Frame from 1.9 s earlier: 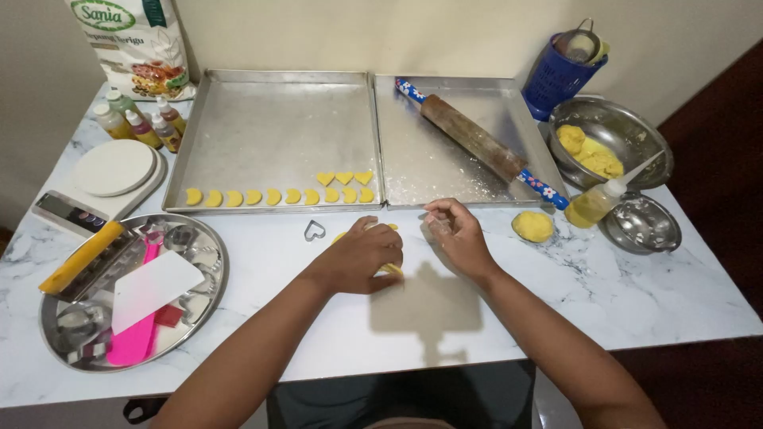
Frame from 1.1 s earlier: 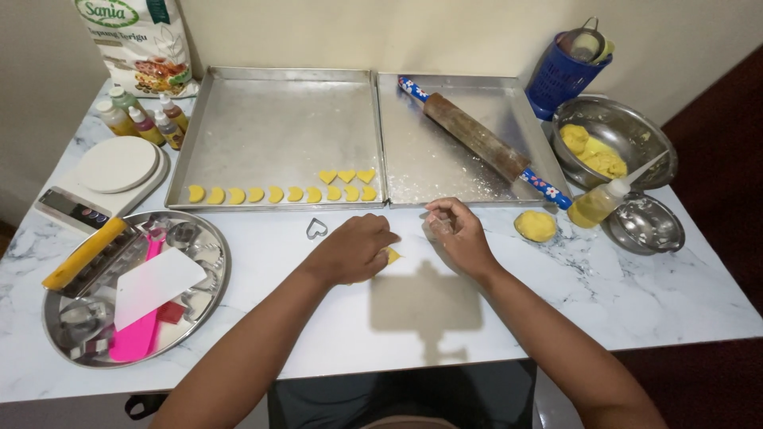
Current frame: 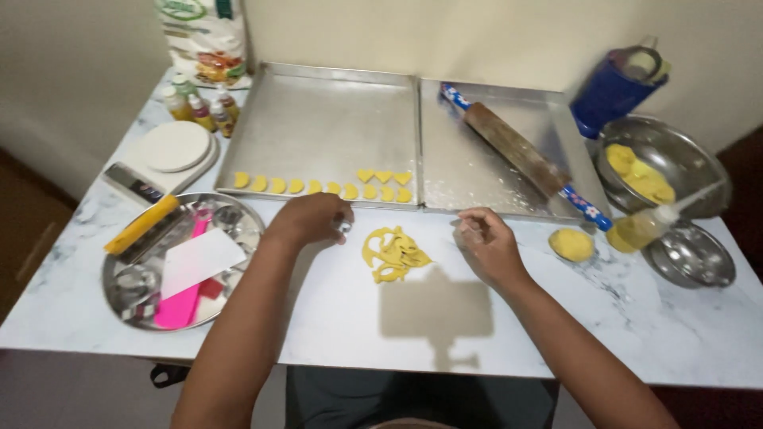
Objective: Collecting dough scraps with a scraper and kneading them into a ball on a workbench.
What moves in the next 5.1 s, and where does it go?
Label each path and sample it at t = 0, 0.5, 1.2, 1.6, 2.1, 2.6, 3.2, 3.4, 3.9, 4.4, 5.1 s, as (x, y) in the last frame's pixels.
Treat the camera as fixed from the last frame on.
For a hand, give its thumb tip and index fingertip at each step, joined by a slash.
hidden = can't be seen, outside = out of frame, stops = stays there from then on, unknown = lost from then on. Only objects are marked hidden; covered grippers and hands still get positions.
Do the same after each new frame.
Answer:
yellow dough scraps: (393, 254) (393, 254) (393, 254) (393, 254) (393, 254) (393, 254) (416, 258) (418, 261) (399, 263) (381, 265) (375, 265)
white plastic dough scraper: (200, 261) (200, 261) (224, 250) (214, 233) (460, 256) (475, 241) (540, 272) (525, 276) (481, 266) (453, 263) (411, 255)
heart-shaped metal cookie cutter: (343, 226) (326, 228) stops
left hand: (341, 245)/(347, 224) (295, 244)/(303, 215) (213, 281)/(210, 235) (216, 274)/(199, 219) (445, 243)/(467, 235) (445, 244)/(469, 240) (413, 282)/(412, 242) (414, 273)/(411, 248) (391, 266)/(396, 257) (379, 265)/(380, 250) (380, 285)/(380, 245)
right hand: (460, 228)/(460, 219) (457, 232)/(457, 219) (455, 233)/(453, 219) (455, 231)/(453, 216) (481, 212)/(451, 224) (478, 229)/(468, 227) (537, 266)/(540, 243) (517, 269)/(522, 246) (469, 258)/(479, 235) (441, 251)/(448, 230) (409, 248)/(416, 223)

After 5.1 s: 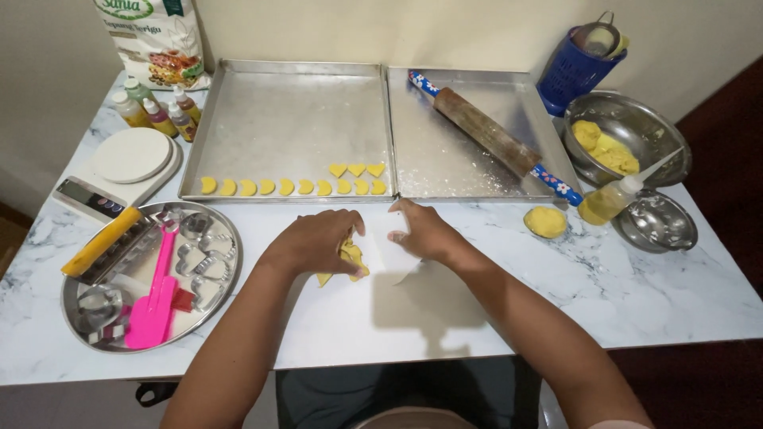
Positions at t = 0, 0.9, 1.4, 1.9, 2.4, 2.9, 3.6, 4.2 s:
yellow dough scraps: (349, 256) (348, 262) (353, 262) (349, 262) (338, 252) (322, 216) stops
white plastic dough scraper: (390, 244) (430, 223) (498, 243) (462, 281) (432, 274) (381, 206) (370, 241) (450, 330)
left hand: (359, 277)/(356, 237) (353, 226)/(363, 220) (355, 285)/(346, 262) (345, 293)/(343, 269) (339, 264)/(354, 234) (319, 207)/(331, 201) stops
right hand: (387, 237)/(392, 212) (429, 213)/(433, 188) (492, 232)/(500, 215) (444, 279)/(448, 246) (422, 264)/(419, 240) (396, 201)/(383, 183) (380, 235)/(373, 219) (477, 349)/(487, 341)

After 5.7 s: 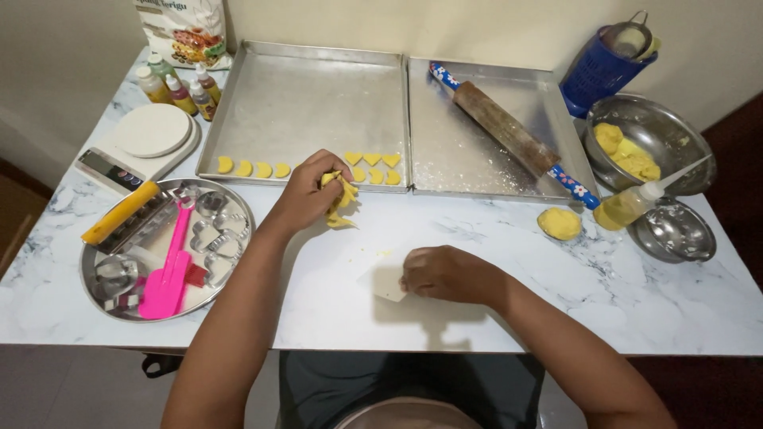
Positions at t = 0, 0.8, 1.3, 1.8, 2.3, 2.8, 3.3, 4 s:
yellow dough scraps: (340, 199) (342, 199) (361, 206) (358, 212) (386, 233) (388, 234) (387, 231) (375, 219)
white plastic dough scraper: (390, 282) (397, 232) (431, 217) (450, 216) (419, 220) (435, 216) (447, 218) (469, 199)
left hand: (337, 184)/(347, 180) (339, 187)/(349, 181) (354, 186)/(372, 177) (353, 187)/(361, 185) (385, 200)/(400, 204) (389, 208)/(404, 212) (393, 205)/(400, 210) (365, 185)/(385, 196)
right hand: (412, 296)/(412, 292) (419, 233)/(417, 231) (448, 191)/(441, 197) (465, 192)/(460, 195) (425, 214)/(424, 192) (438, 211)/(443, 180) (453, 207)/(459, 187) (477, 195)/(480, 181)

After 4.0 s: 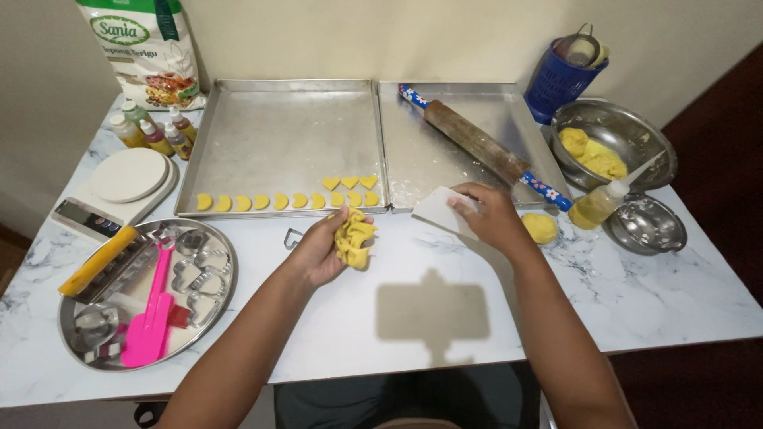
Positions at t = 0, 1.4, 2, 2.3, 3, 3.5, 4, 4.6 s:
yellow dough scraps: (354, 238) hidden (415, 230) (414, 242) (426, 232) (435, 225) (420, 193) (424, 202)
left hand: (341, 206)/(362, 215) (402, 232)/(405, 237) (411, 259)/(396, 201) (431, 246)/(426, 219) (424, 235)/(427, 216) (347, 181)/(332, 136) (324, 188)/(316, 154) (308, 187)/(301, 153)
right hand: (449, 205)/(451, 191) (401, 222)/(371, 237) (421, 200)/(402, 209) (433, 201)/(380, 207) (433, 200)/(379, 213) (430, 185)/(434, 217) (434, 183)/(405, 184) (442, 172)/(410, 181)

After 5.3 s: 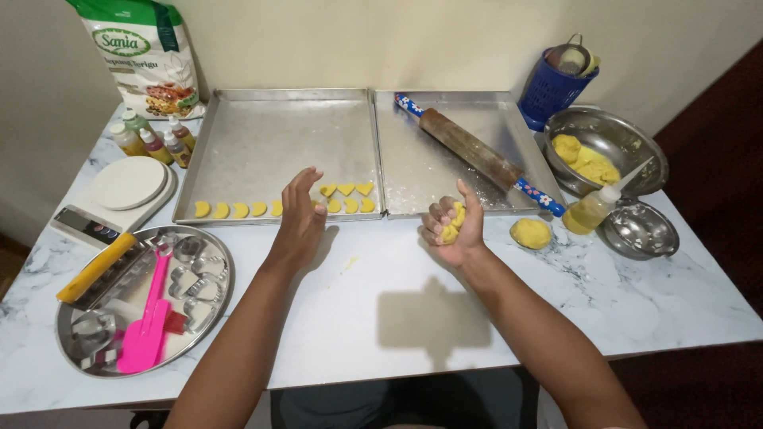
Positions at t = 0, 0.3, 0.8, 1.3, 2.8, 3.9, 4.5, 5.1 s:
yellow dough scraps: (453, 223) (438, 223) (449, 215) (440, 214) (454, 222) (464, 217) (453, 202) (456, 220)
left hand: (320, 205)/(320, 174) (322, 204)/(322, 175) (326, 206)/(324, 176) (329, 209)/(325, 177) (333, 208)/(329, 179) stops
right hand: (460, 180)/(457, 215) (446, 192)/(436, 213) (458, 180)/(442, 197) (451, 188)/(437, 205) (461, 179)/(456, 208) (477, 170)/(467, 209) (473, 166)/(446, 176) (464, 185)/(457, 215)

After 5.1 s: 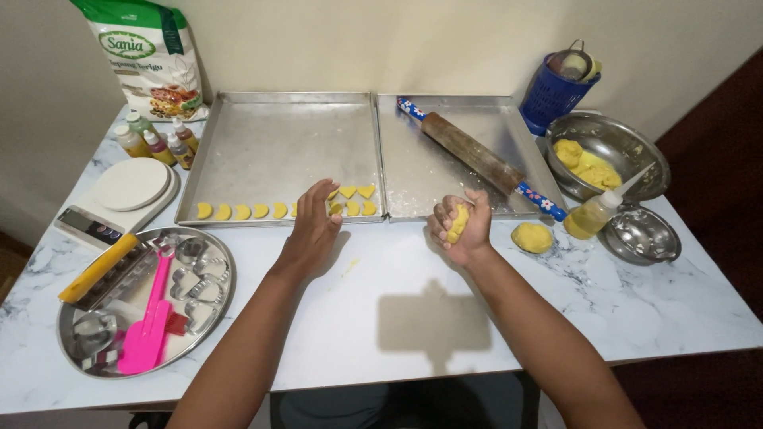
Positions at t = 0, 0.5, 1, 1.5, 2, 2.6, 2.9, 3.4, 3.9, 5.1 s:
yellow dough scraps: (458, 222) (457, 217) (464, 223) (447, 189) (461, 223) (453, 224) (411, 222) (396, 239) (395, 245) (387, 233)
left hand: (340, 212)/(335, 185) (340, 212)/(335, 185) (339, 211)/(334, 185) (339, 212)/(335, 182) (341, 212)/(334, 184) (356, 219)/(344, 189) (393, 253)/(380, 202) (396, 259)/(390, 224) (398, 261)/(395, 230) (395, 259)/(381, 219)
right hand: (467, 187)/(459, 217) (475, 178)/(457, 198) (482, 174)/(465, 215) (463, 179)/(436, 181) (473, 178)/(469, 209) (468, 185)/(457, 215) (423, 205)/(404, 194) (394, 243)/(379, 223) (385, 253)/(381, 254) (426, 212)/(389, 205)

